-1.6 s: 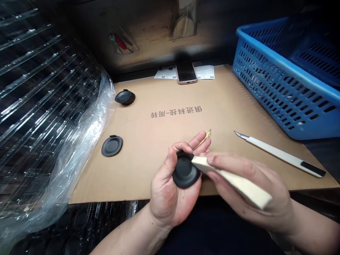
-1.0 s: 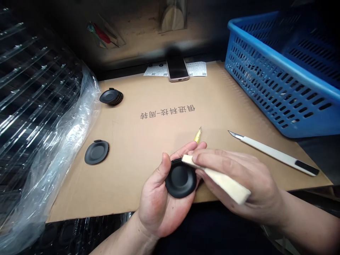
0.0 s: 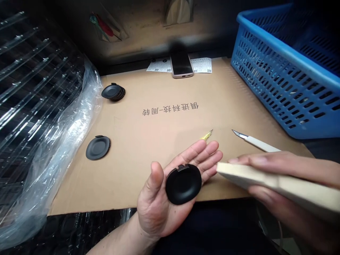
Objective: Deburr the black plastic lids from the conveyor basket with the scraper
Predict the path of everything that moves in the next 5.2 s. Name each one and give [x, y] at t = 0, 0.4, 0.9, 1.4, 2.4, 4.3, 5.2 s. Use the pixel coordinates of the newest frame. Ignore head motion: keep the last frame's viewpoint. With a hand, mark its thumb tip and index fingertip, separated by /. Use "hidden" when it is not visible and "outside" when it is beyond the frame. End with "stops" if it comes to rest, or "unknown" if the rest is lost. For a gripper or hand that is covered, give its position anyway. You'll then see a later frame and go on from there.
black plastic lid: [183, 184] [182, 181] [131, 166] [95, 153] [98, 139] stops
half-round white felt pad: [282, 187] [233, 238] [229, 175] [214, 177] [219, 160] hidden hidden
small yellow pointed tool: [207, 136] [207, 136] [207, 136] [191, 147] [262, 143] [250, 134] [250, 134]
left hand: [154, 155]/[207, 142] [176, 160]/[198, 143] [135, 150]/[135, 153] [102, 153]/[87, 128] [108, 133]/[95, 116] unknown
right hand: [249, 194]/[243, 171] [212, 227]/[199, 221] [225, 174]/[210, 158] [197, 149]/[195, 149] [264, 145]/[251, 140] unknown

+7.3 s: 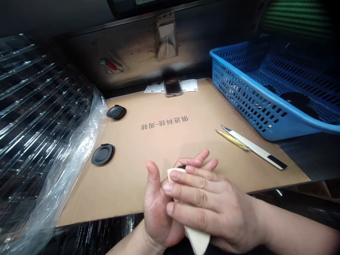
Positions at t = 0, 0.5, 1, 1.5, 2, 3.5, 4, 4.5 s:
half-round white felt pad: [190, 216] [188, 236] [193, 214] [194, 210] [194, 218] [203, 167] [211, 172] [216, 202]
black plastic lid: [181, 174] [172, 184] [167, 184] [170, 185] [174, 184] hidden [176, 182] [171, 185]
left hand: [149, 156]/[195, 164] [144, 157]/[185, 170] [139, 160]/[181, 174] stops
right hand: [199, 253]/[163, 223] outside/[170, 247] [178, 200]/[165, 197] [179, 210]/[164, 202] [181, 225]/[163, 212] [190, 171]/[186, 155] [204, 178]/[195, 160] [206, 196]/[185, 184]

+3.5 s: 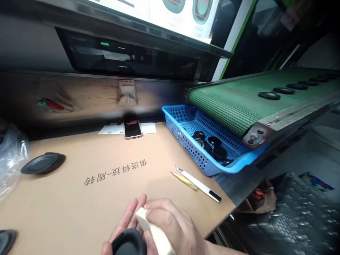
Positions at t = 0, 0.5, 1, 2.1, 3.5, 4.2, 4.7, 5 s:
half-round white felt pad: [157, 235] [160, 244] outside outside [147, 211] stops
white-handled scraper: [198, 183] [198, 183] [198, 183] [198, 183] [189, 176] [169, 219] [168, 222] [170, 221]
right hand: [143, 248]/[139, 224] [160, 249]/[147, 231] outside outside [188, 178]/[185, 172] [143, 241]/[129, 242] [140, 242]/[118, 245] [142, 243]/[121, 247]

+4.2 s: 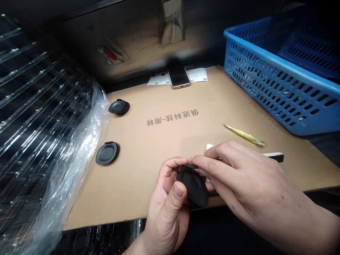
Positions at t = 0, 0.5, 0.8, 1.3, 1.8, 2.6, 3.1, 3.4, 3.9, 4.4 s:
white-handled scraper: [239, 159] [243, 162] [244, 162] [248, 160] [245, 160] [246, 178] [259, 199] [261, 205] [263, 208] [263, 201]
black plastic lid: [192, 186] [194, 186] [195, 186] [196, 185] [196, 185] [185, 180] [186, 185] [190, 189] [192, 189] [190, 187]
left hand: [179, 176]/[186, 162] [182, 176]/[188, 162] [185, 176]/[190, 161] [185, 175]/[192, 162] [185, 176]/[192, 162] [200, 195]/[182, 154] [177, 180]/[187, 162] [175, 181]/[191, 170] [181, 179]/[194, 176] [180, 177]/[192, 172]
right hand: [209, 169]/[193, 166] [207, 168]/[184, 165] [208, 170]/[187, 167] [208, 168]/[190, 167] [209, 168]/[190, 170] [221, 170]/[196, 164] [218, 184]/[188, 181] [216, 186]/[183, 186] [221, 186]/[186, 189] [225, 183]/[195, 191]

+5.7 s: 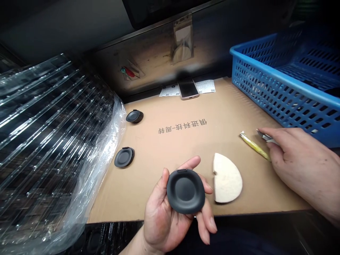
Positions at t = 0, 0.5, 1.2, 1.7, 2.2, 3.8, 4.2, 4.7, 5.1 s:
half-round white felt pad: [227, 178] [227, 183] [215, 244] [215, 248] [257, 233] hidden hidden [225, 158] [225, 158]
white-handled scraper: [274, 142] [303, 159] stops
black plastic lid: [185, 191] [185, 191] [193, 191] [190, 189] [179, 194] [143, 111] [149, 110] stops
left hand: [166, 165]/[201, 159] [159, 169]/[197, 162] [179, 168]/[196, 175] [179, 172]/[199, 158] [156, 178]/[192, 157] [148, 110]/[142, 102] [156, 109]/[150, 109] unknown
right hand: [269, 140]/[260, 130] [234, 197]/[216, 171] outside/[185, 235] [228, 238]/[194, 221] [249, 242]/[229, 219] unknown

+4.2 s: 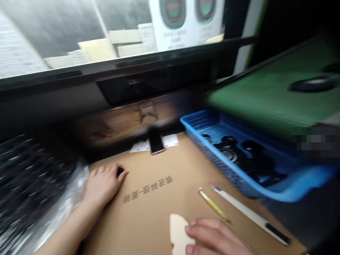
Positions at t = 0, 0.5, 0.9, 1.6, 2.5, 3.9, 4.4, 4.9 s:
half-round white felt pad: hidden [183, 241] [183, 241] outside outside outside hidden hidden
black plastic lid: [312, 85] [305, 80] [223, 195] outside outside outside outside outside

